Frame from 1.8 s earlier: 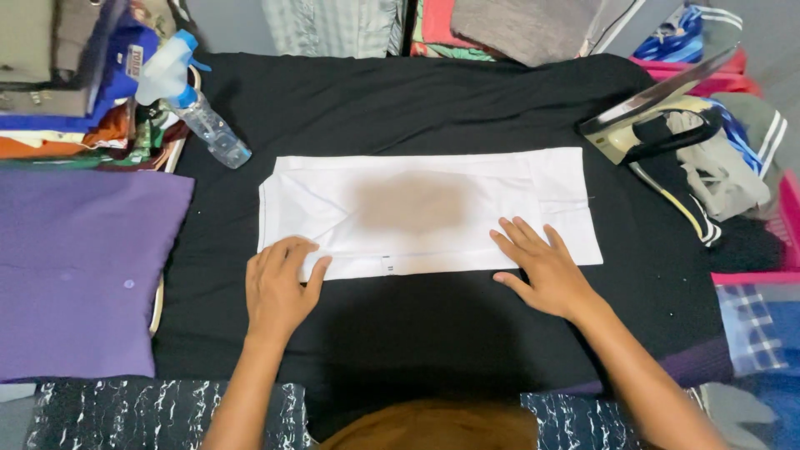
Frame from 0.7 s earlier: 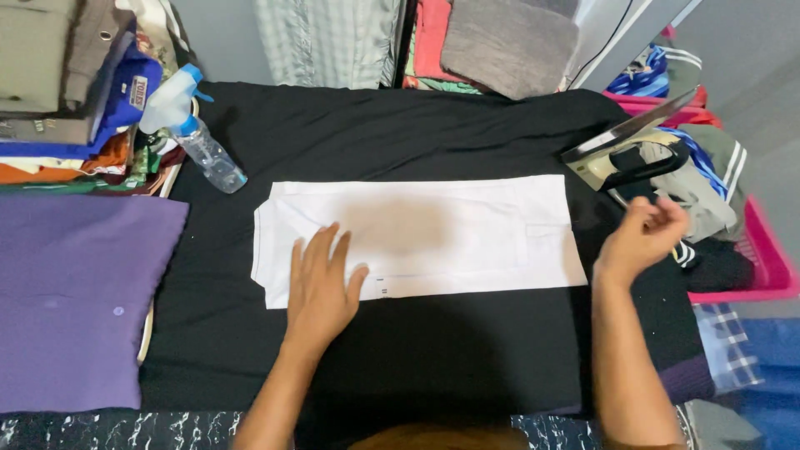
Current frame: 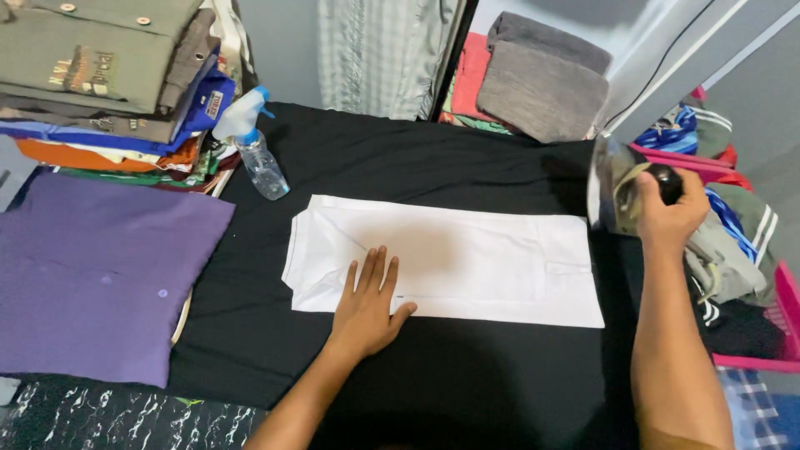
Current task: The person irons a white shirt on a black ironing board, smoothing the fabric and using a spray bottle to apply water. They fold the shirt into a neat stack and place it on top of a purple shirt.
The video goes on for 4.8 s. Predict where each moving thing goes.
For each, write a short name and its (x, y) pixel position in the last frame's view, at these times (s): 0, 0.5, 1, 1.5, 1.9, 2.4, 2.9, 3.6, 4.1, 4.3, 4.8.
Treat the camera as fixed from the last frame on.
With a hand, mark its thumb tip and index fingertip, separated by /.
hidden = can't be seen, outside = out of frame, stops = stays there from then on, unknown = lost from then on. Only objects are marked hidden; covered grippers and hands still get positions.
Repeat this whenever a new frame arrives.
clothes iron: (629, 188) (457, 256) (446, 252) (437, 255) (417, 260) (402, 260) (437, 262) (510, 275) (527, 279) (543, 284) (631, 295)
left hand: (413, 302)/(392, 257) (396, 312)/(366, 267) (366, 318)/(332, 274) (364, 319)/(326, 279) (363, 318)/(324, 278) (366, 319)/(324, 279) (366, 320)/(324, 280) (380, 317)/(331, 274) (474, 288)/(452, 242) stops
right hand: (642, 179)/(659, 176) (435, 247)/(448, 229) (430, 245)/(443, 230) (419, 250)/(432, 234) (405, 266)/(415, 246) (380, 264)/(392, 248) (408, 252)/(425, 237) (484, 245)/(509, 235) (508, 250)/(534, 249) (525, 255)/(551, 256) (636, 263)/(660, 272)

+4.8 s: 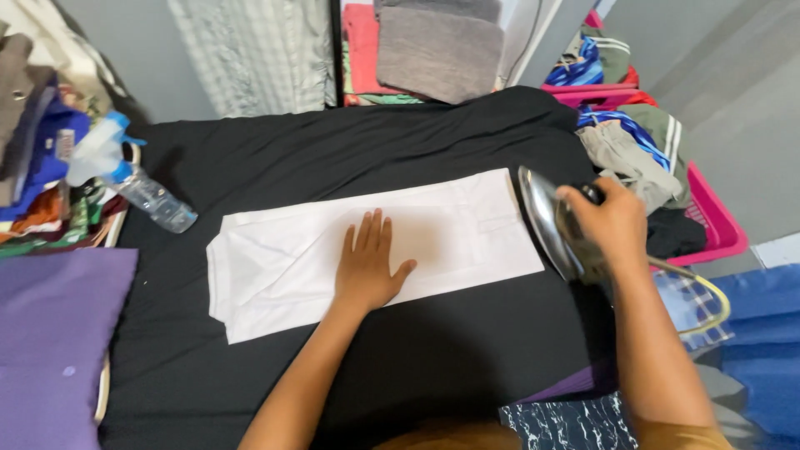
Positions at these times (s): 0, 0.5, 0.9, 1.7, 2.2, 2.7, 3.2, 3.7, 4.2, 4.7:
white shirt: (381, 252) (381, 252) (381, 252) (381, 252) (381, 252) (373, 267) (367, 256) (308, 243) (296, 255) (297, 266)
clothes iron: (562, 225) (555, 126) (556, 128) (555, 125) (547, 133) stops
left hand: (417, 261)/(387, 223) (414, 264)/(385, 227) (417, 265)/(387, 227) (411, 262)/(383, 222) (463, 258)/(431, 221) (499, 242)/(462, 217) (476, 216)/(461, 196) (247, 236)/(303, 209) (209, 249)/(244, 237) (236, 295)/(218, 288)
right hand: (563, 193)/(587, 195) (574, 110)/(580, 121) (571, 127)/(562, 140) (549, 166)/(568, 142) (507, 235)/(523, 223) (494, 244)/(507, 236) (490, 219)/(500, 185) (280, 287)/(276, 218) (325, 311)/(320, 258) (377, 318)/(373, 273)

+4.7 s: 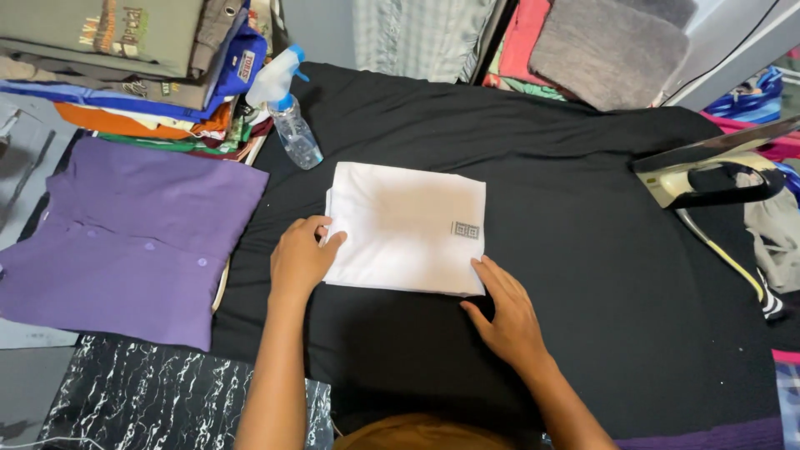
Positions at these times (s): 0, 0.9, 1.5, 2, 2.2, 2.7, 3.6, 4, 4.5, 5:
white shirt: (405, 229) (412, 229) (469, 286) (511, 309) (514, 303) (506, 299) (511, 292) stops
clothes iron: (710, 170) (710, 170) (710, 170) (710, 170) (710, 170) (710, 170) (715, 175) (699, 200) (584, 272) (589, 269)
left hand: (342, 237)/(327, 225) (351, 200)/(341, 204) (511, 224)/(497, 217) (548, 237)/(534, 222) (506, 297)/(496, 284) (460, 297)/(441, 299) (559, 318)/(545, 266) (537, 311)/(512, 260) (531, 301)/(496, 248) (529, 302)/(490, 244)
right hand: (463, 303)/(474, 259) (475, 291)/(486, 265) (545, 319)/(548, 300) (576, 350)/(591, 302) (544, 336)/(562, 292) (537, 337)/(556, 292) (726, 184)/(750, 185) (704, 176)/(729, 173) (577, 240)/(602, 244) (583, 244)/(611, 240)

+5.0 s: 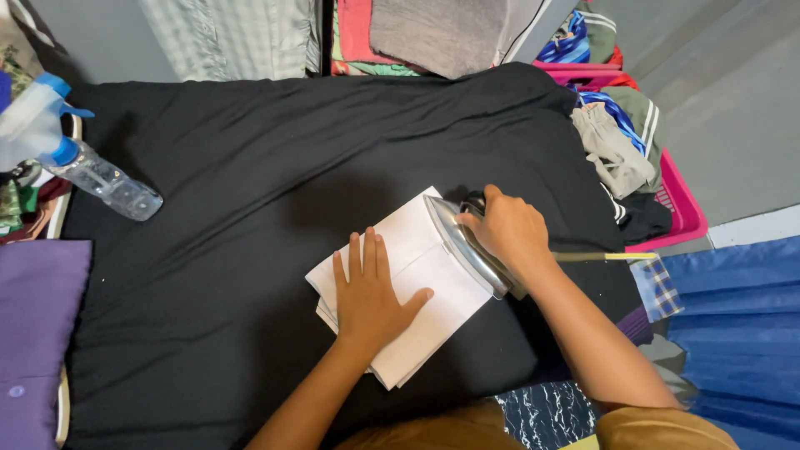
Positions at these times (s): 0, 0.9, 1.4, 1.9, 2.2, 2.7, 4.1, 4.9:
clothes iron: (472, 244) (480, 250) (445, 229) (442, 227) (466, 281) (466, 316) (485, 321) (573, 231)
left hand: (429, 290)/(379, 242) (423, 295)/(371, 244) (406, 322)/(341, 269) (402, 337)/(339, 279) (421, 365)/(364, 303) (411, 388)/(350, 304) (406, 399)/(344, 300) (405, 362)/(347, 275)
right hand: (463, 218)/(486, 207) (470, 232)/(493, 217) (433, 227)/(449, 207) (431, 228)/(451, 207) (463, 302)/(478, 278) (464, 359)/(464, 326) (479, 346)/(481, 311) (572, 208)/(601, 212)

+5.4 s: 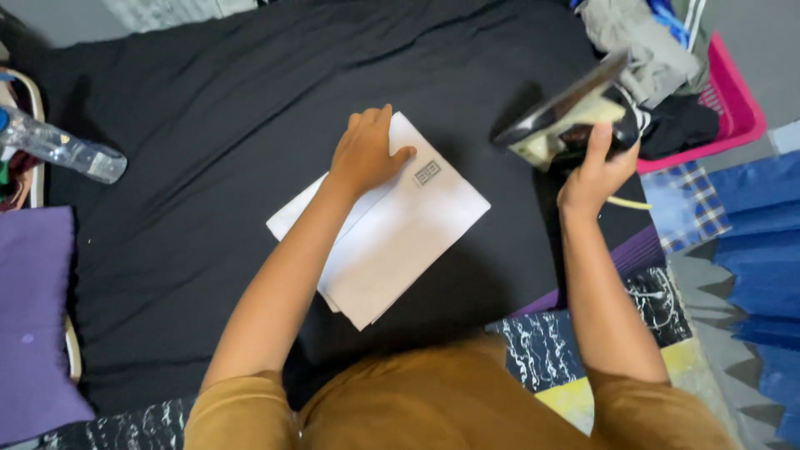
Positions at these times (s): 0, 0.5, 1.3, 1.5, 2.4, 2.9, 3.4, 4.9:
white shirt: (381, 222) (383, 230) (415, 118) (404, 83) (405, 174) stops
clothes iron: (572, 119) (578, 123) (578, 123) (578, 123) (578, 123) (469, 144) (401, 187) (481, 191)
left hand: (410, 151)/(386, 107) (403, 135)/(399, 128) unknown
right hand: (604, 127)/(610, 117) (530, 215)/(535, 207) (521, 81)/(534, 69) (499, 111)/(494, 87) (611, 164)/(635, 152) (488, 145)/(511, 117) (393, 168)/(412, 155) (479, 165)/(501, 165)

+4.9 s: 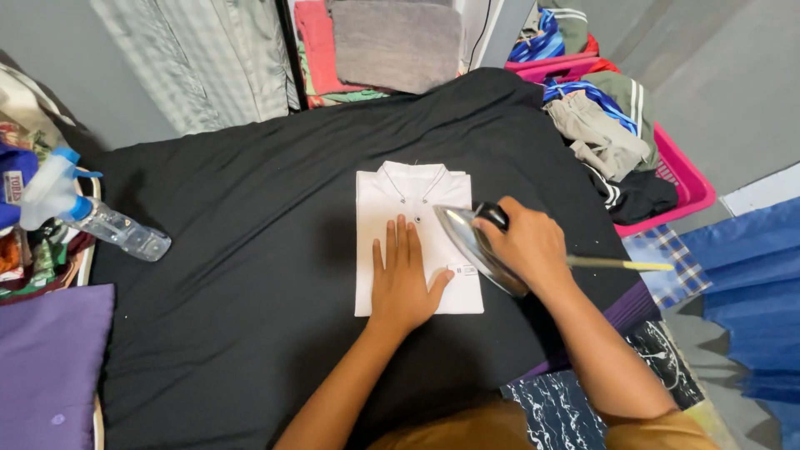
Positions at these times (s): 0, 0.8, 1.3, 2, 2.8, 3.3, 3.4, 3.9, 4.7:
white shirt: (416, 240) (416, 240) (416, 240) (416, 240) (412, 239) (374, 257) (370, 276) (65, 437) outside
clothes iron: (484, 246) (473, 276) (492, 294) (538, 172) (525, 171) (525, 171) (525, 171) (525, 171) hidden
left hand: (452, 273)/(411, 228) (419, 292)/(378, 253) (409, 300)/(362, 261) (395, 314)/(347, 286) (369, 294)/(365, 290) (357, 313)/(372, 281) (354, 316)/(374, 287) outside/(80, 412) outside
right hand: (479, 224)/(499, 223) (468, 274)/(483, 263) (489, 289)/(502, 277) (562, 179)/(564, 180) (440, 331)/(434, 283) (419, 322)/(391, 304) (414, 335)/(382, 317) (118, 440)/outside (2, 366)/outside

